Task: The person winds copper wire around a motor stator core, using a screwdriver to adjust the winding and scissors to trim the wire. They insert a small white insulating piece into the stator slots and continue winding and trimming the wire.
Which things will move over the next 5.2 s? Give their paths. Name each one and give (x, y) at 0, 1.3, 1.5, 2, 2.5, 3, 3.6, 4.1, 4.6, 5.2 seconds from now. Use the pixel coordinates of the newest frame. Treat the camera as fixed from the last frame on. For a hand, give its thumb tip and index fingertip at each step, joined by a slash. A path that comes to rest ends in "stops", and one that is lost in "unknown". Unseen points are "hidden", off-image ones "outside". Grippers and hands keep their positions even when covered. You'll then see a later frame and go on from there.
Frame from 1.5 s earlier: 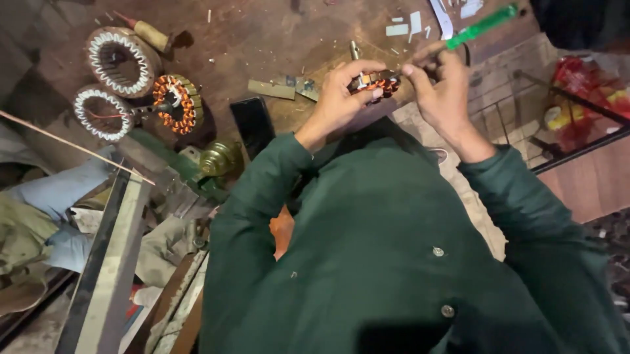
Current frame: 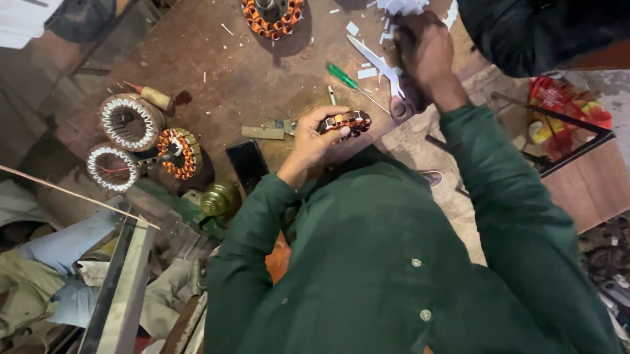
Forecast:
copper-wound stator with steel shaft: (345, 124) (357, 120) (360, 120) (345, 122) (351, 118) (353, 117) (349, 116) (351, 111) (354, 115) (357, 141)
small white insulating piece: hidden (370, 104) (365, 104) (361, 122) (360, 116) (359, 114) (359, 112) hidden hidden (360, 147)
left hand: (347, 132)/(345, 111) (363, 109)/(365, 103) (364, 106)/(362, 99) (349, 129)/(346, 109) (355, 120)/(352, 106) (356, 119)/(352, 104) (355, 118)/(354, 99) (354, 116)/(359, 95) (354, 116)/(359, 96) (360, 154)/(358, 139)
right hand: (400, 36)/(401, 24) (375, 101)/(371, 97) (374, 109)/(369, 98) (370, 127)/(365, 122) (374, 122)/(367, 115) (371, 121)/(363, 116) (366, 116)/(363, 106) (358, 118)/(362, 111) (371, 123)/(362, 109) (368, 149)/(366, 127)

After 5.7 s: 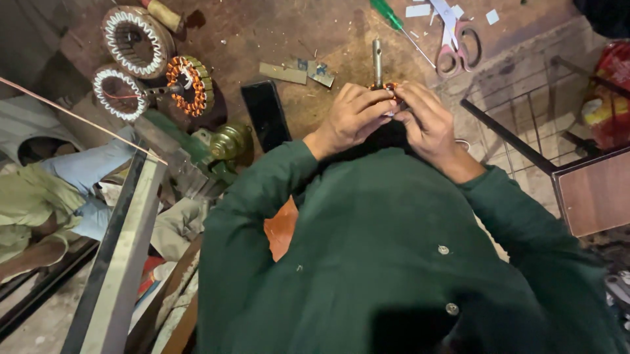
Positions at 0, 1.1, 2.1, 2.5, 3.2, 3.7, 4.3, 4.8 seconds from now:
copper-wound stator with steel shaft: (385, 101) (388, 98) (367, 68) (367, 60) (378, 62) (329, 76) (365, 54) (390, 44)
green-handled screwdriver: (401, 28) (401, 28) (401, 28) (401, 28) (401, 28) (399, 6) (510, 177) (552, 166)
left hand: (387, 119)/(393, 104) (393, 113)/(389, 97) (384, 105)/(331, 60) (379, 86)/(332, 54) (324, 100)/(306, 53) (267, 64)/(307, 52) (282, 26)/(342, 5) (302, 16)/outside
right hand: (399, 110)/(402, 88) (402, 106)/(397, 83) (364, 101)/(377, 42) (352, 87)/(371, 35) (381, 42)/(384, 36) (404, 31)/(407, 22) (428, 112)/(455, 123) (452, 102)/(485, 105)

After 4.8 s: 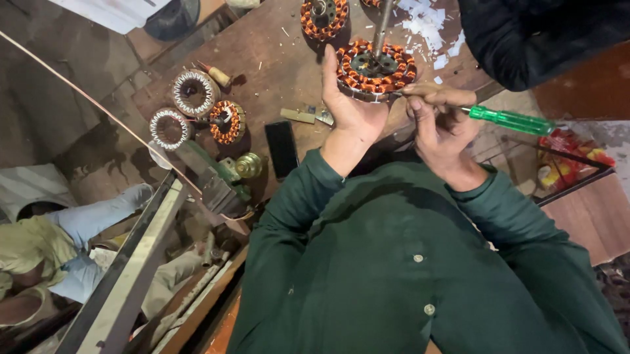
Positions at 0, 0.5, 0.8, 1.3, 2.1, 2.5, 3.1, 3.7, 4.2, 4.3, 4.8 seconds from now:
copper-wound stator with steel shaft: (375, 71) (371, 69) (367, 69) (348, 69) (341, 73) (337, 78) (332, 82) (341, 80) (343, 87) stops
green-handled screwdriver: (474, 112) (470, 109) (442, 113) (420, 116) (433, 107) (432, 87) (446, 105) (432, 116) (437, 101) (455, 103) (438, 76)
left hand: (325, 53)/(360, 46) (329, 53)/(346, 41) (328, 59)/(337, 42) (317, 67)/(315, 46) (384, 90)/(298, 61) (383, 84)/(294, 71) (378, 87)/(290, 75) (287, 71)/(355, 56) (294, 80)/(355, 71) (294, 81)/(349, 68) (299, 78)/(362, 71)
right hand: (415, 98)/(433, 93) (412, 94)/(423, 86) (391, 98)/(405, 96) (371, 97)/(385, 94) (381, 93)/(396, 88) (379, 88)/(394, 81) (390, 99)/(406, 91) (376, 102)/(391, 100) (386, 98)/(396, 95) (398, 94)/(411, 91) (388, 96)/(398, 93)

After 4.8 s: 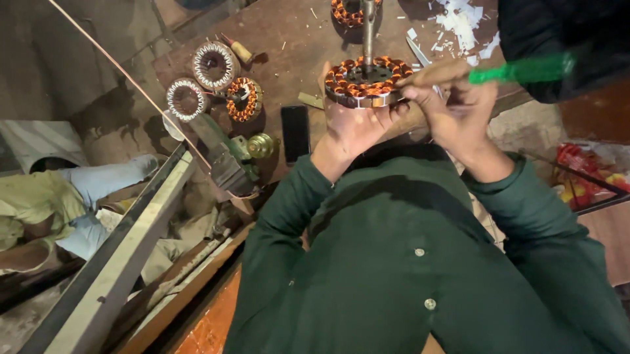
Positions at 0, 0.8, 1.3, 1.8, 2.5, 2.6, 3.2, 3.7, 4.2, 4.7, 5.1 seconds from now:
copper-wound stator with steel shaft: (368, 82) (355, 90) (374, 84) (386, 82) (389, 86) (389, 89) (395, 103) (387, 101) (384, 102) (384, 106) (379, 107)
green-handled screwdriver: (474, 77) (475, 112) (476, 134) (477, 91) (510, 94) (574, 72) (523, 109) (491, 134) (473, 141) (471, 134) (509, 139)
left hand: (323, 62)/(391, 63) (304, 97)/(358, 70) (321, 76)/(392, 60) (340, 68)/(410, 64) (350, 75)/(417, 70) (348, 76)/(417, 70) (341, 97)/(400, 76) (338, 91)/(381, 74) (341, 93)/(381, 86) (333, 91)/(391, 87) (328, 91)/(393, 83)
right hand: (415, 92)/(426, 91) (479, 22)/(467, 39) (417, 111)/(439, 111) (426, 94)/(436, 96) (451, 97)/(466, 92) (479, 73)/(485, 63) (450, 30)/(454, 59) (430, 125)/(455, 120) (418, 131)/(436, 132) (421, 122)/(435, 124) (447, 121)/(468, 120)

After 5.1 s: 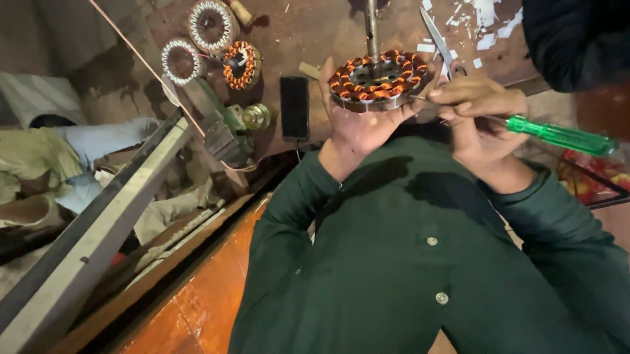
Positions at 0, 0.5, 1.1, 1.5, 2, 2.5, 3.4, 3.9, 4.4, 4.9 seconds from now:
copper-wound stator with steel shaft: (378, 81) (381, 85) (399, 93) (395, 69) (406, 66) (396, 70) (384, 78) (358, 94) (369, 67) (366, 84)
green-handled screwdriver: (512, 123) (471, 133) (417, 8) (555, 17) (481, 129) (518, 106) (550, 56) (412, 44) stops
left hand: (326, 60)/(396, 54) (331, 58)/(399, 66) (328, 49)/(417, 46) (341, 63)/(407, 42) (350, 54)/(417, 51) (334, 56)/(422, 49) (327, 57)/(403, 54) (320, 75)/(371, 69) (379, 88)/(354, 62) (361, 106)/(361, 101)
right hand: (448, 100)/(470, 100) (428, 111)/(441, 116) (395, 53)/(415, 66) (482, 49)/(490, 53) (440, 102)/(452, 110) (458, 93)/(476, 89) (481, 78)/(490, 78) (399, 84)/(404, 51) (371, 57)/(365, 49) (421, 97)/(420, 98)

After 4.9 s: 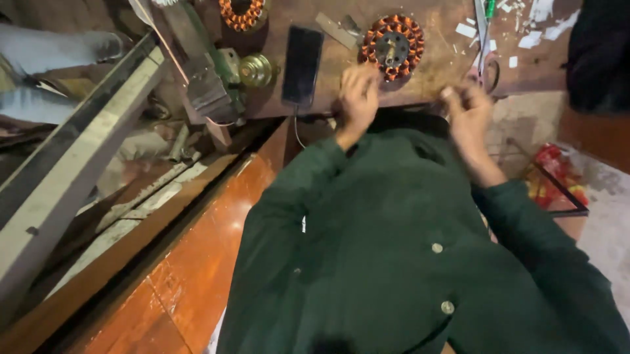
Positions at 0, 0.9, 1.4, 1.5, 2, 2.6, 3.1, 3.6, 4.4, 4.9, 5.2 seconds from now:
pink-handled scissors: (484, 41) (481, 63) (481, 109) (452, 143) (415, 142) (432, 32) (432, 32) hidden hidden hidden hidden
wooden drawer: hidden hidden hidden hidden hidden hidden hidden (455, 130) (461, 143) stops
pale plastic packet: hidden hidden hidden hidden hidden hidden hidden (438, 106) (441, 118) (447, 111) (436, 116)
left hand: (375, 78)/(376, 72) (385, 77)/(392, 88) (361, 117)/(370, 126) (360, 127)/(369, 135) (355, 143)/(365, 154) (331, 39)/(324, 8) (336, 177)/(333, 168) (338, 230)/(336, 226) (342, 247)/(340, 243) (350, 247)/(350, 244) (346, 237)/(346, 234)
right hand: (444, 83)/(442, 84) (468, 94)/(478, 78) (501, 136)/(483, 111) (496, 155)/(460, 140) (448, 153)/(421, 137) (466, 103)/(468, 94) (444, 102)/(458, 93) (433, 179)/(437, 177) (423, 138)/(418, 121) (450, 125)/(451, 111) (423, 141)/(419, 121)

